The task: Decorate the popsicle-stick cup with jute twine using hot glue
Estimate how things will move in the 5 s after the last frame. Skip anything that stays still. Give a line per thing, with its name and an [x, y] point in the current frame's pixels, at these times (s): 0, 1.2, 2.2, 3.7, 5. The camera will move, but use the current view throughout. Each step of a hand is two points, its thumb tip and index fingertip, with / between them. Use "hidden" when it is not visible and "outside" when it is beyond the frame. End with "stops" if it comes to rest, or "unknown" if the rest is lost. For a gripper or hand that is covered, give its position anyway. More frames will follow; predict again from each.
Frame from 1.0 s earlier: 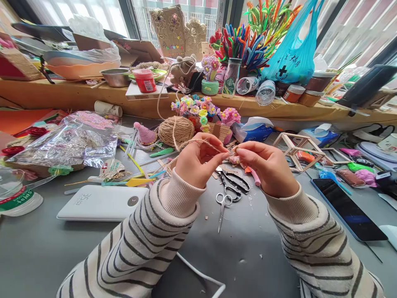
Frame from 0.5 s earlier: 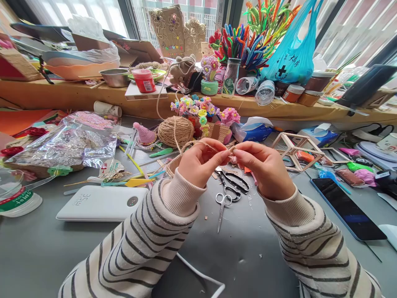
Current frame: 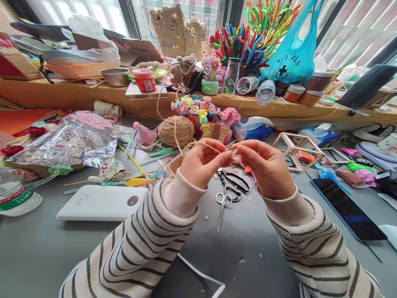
jute twine strand: [215, 149] [215, 150] [214, 150] [215, 150] [235, 159]
left hand: [240, 153]/[225, 151] [234, 151]/[231, 155] [236, 150]/[231, 156] [236, 152]/[233, 159] [233, 162]/[232, 161]
right hand: [238, 149]/[236, 147] [236, 150]/[237, 153] [238, 149]/[241, 157] [244, 153]/[243, 163] [250, 161]/[242, 154]

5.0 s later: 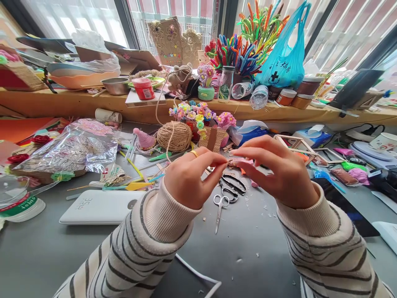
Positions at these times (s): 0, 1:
right hand: [241, 163]/[233, 157] [233, 157]/[227, 158]

